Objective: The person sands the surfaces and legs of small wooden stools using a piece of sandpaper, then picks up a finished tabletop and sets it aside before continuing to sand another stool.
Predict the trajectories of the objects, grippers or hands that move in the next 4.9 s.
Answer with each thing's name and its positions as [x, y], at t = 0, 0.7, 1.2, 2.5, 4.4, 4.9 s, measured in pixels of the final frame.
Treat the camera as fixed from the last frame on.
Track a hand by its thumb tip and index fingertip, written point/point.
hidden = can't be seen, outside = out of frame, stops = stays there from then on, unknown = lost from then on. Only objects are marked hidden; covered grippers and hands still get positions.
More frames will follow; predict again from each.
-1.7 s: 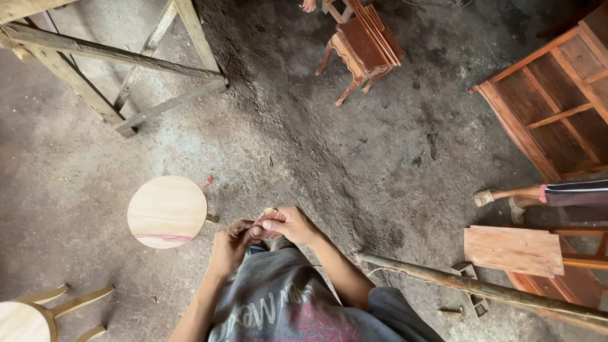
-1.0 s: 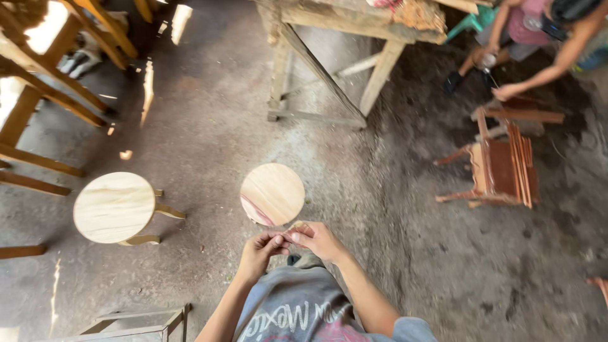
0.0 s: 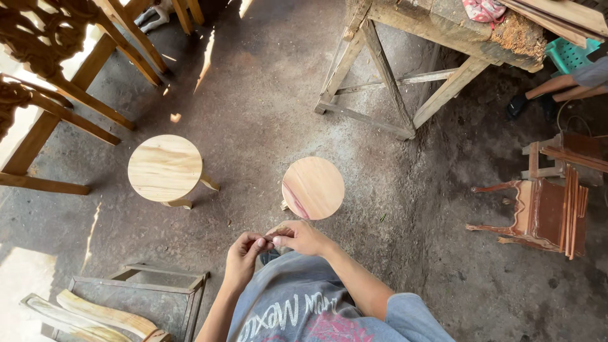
reddish sandpaper piece: [270, 238] [247, 92] [252, 3] outside outside outside
left hand: [261, 240]/[265, 241] [236, 95]/[235, 100] outside/[239, 4] outside outside outside
right hand: [276, 241]/[269, 236] [242, 89]/[236, 88] outside outside unknown

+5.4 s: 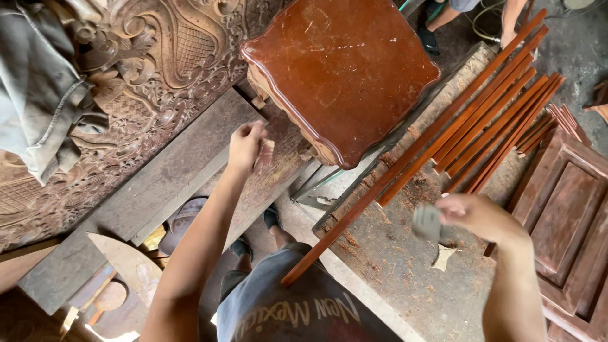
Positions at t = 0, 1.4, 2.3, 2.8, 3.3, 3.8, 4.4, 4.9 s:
reddish sandpaper piece: [265, 155] [287, 112] [198, 179] outside outside outside outside outside
brown varnished side table: [340, 71] [372, 20] [278, 58] [144, 233] outside outside outside outside
left hand: [259, 123]/[263, 126] [286, 68]/[284, 72] [169, 104]/[178, 109] outside/[117, 339] outside outside outside outside
right hand: [438, 209]/[434, 203] outside outside [147, 69]/[153, 58] [111, 266]/[110, 243] outside outside outside

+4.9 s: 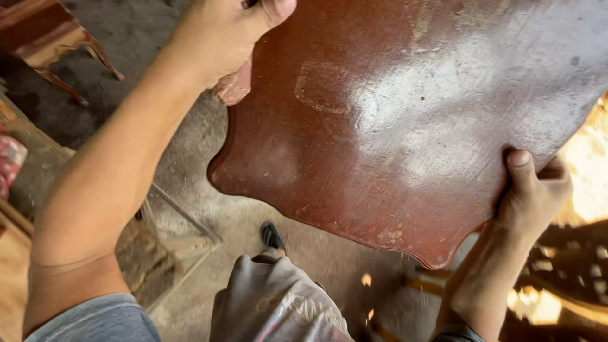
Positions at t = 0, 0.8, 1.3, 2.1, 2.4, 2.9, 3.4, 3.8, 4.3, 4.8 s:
reddish sandpaper piece: [234, 84] outside outside [292, 6] [303, 16] [308, 33] hidden hidden hidden hidden
round wooden stool with pink streak: [287, 76] [287, 76] [287, 76] [340, 38] [337, 44] [348, 47] [391, 19] outside outside outside
brown varnished side table: [409, 105] outside outside outside outside outside [334, 50] stops
left hand: outside/[281, 10] outside outside outside [302, 0]/[304, 12] [302, 10]/[304, 22] [318, 23]/[308, 28] outside outside outside
right hand: [519, 156]/[523, 147] outside outside [355, 30]/[363, 33] [356, 35]/[360, 38] [368, 34]/[378, 30] outside outside outside outside

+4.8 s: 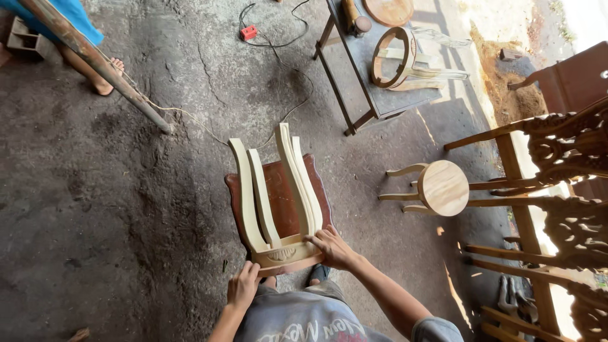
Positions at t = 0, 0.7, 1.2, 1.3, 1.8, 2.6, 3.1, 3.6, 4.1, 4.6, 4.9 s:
reddish sandpaper piece: hidden hidden hidden hidden [380, 309] [411, 257] [389, 229] [357, 172] [348, 153] [338, 135] [333, 124]
round wooden stool with pink streak: [289, 260] [318, 257] [342, 268] [351, 272] [370, 292] [359, 276] [347, 256] [347, 235] [339, 219] stops
left hand: [260, 273]/[255, 269] [294, 276]/[290, 268] [324, 291]/[312, 280] [337, 298]/[321, 291] [373, 278]/[369, 278] [402, 258]/[396, 257] [370, 227]/[363, 224] [351, 184]/[332, 177] [340, 172]/[325, 164] stops
right hand: [316, 261]/[302, 240] [342, 253]/[335, 232] [367, 263]/[354, 240] [373, 261]/[358, 239] [392, 275]/[389, 242] [418, 257]/[400, 250] [398, 226]/[384, 230] [359, 181]/[353, 171] [347, 157]/[341, 147] [342, 150]/[336, 139] [336, 146]/[331, 135]

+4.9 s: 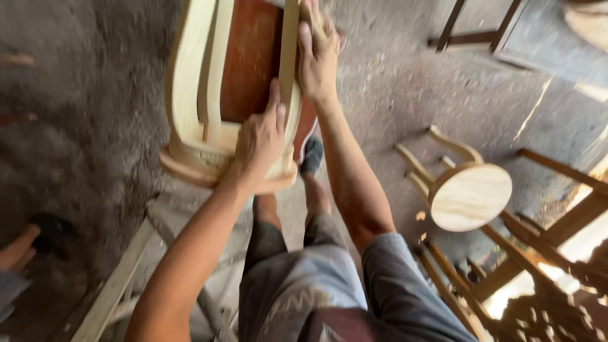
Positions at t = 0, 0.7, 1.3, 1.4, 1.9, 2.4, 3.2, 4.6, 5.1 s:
reddish sandpaper piece: [313, 17] [346, 154] [349, 162] [353, 161] [370, 163] [375, 168] [371, 170] [366, 176] [359, 178]
left hand: [281, 107]/[271, 79] [332, 146]/[329, 138] [332, 153]/[328, 151] [329, 152]/[327, 151] [356, 165]/[354, 157] [356, 172]/[354, 161] [357, 178]/[347, 173] [350, 173]/[353, 167] [339, 170]/[338, 167]
right hand: [299, 62]/[300, 36] [365, 149]/[350, 154] [363, 173]/[348, 159] [360, 183]/[351, 164] [368, 174]/[365, 166] [370, 175]/[366, 168] [370, 178]/[378, 165] [365, 184]/[371, 174] [352, 192]/[350, 174]

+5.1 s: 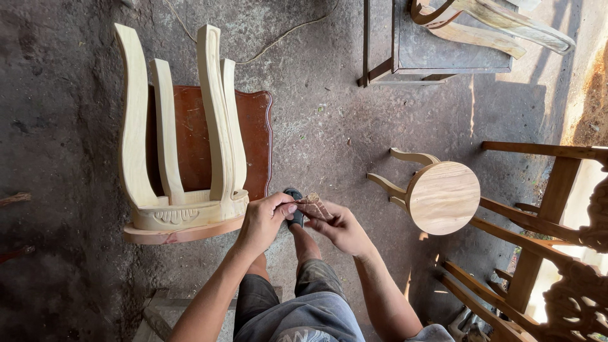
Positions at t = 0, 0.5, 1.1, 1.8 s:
reddish sandpaper piece: [313, 207] [280, 197] [227, 119] hidden
left hand: [294, 204]/[293, 202] [246, 177]/[236, 168] [202, 137]/[203, 126] [197, 138]/[198, 126]
right hand: [310, 222]/[305, 206] [283, 199]/[271, 190] [215, 135]/[209, 116] [210, 129]/[204, 110]

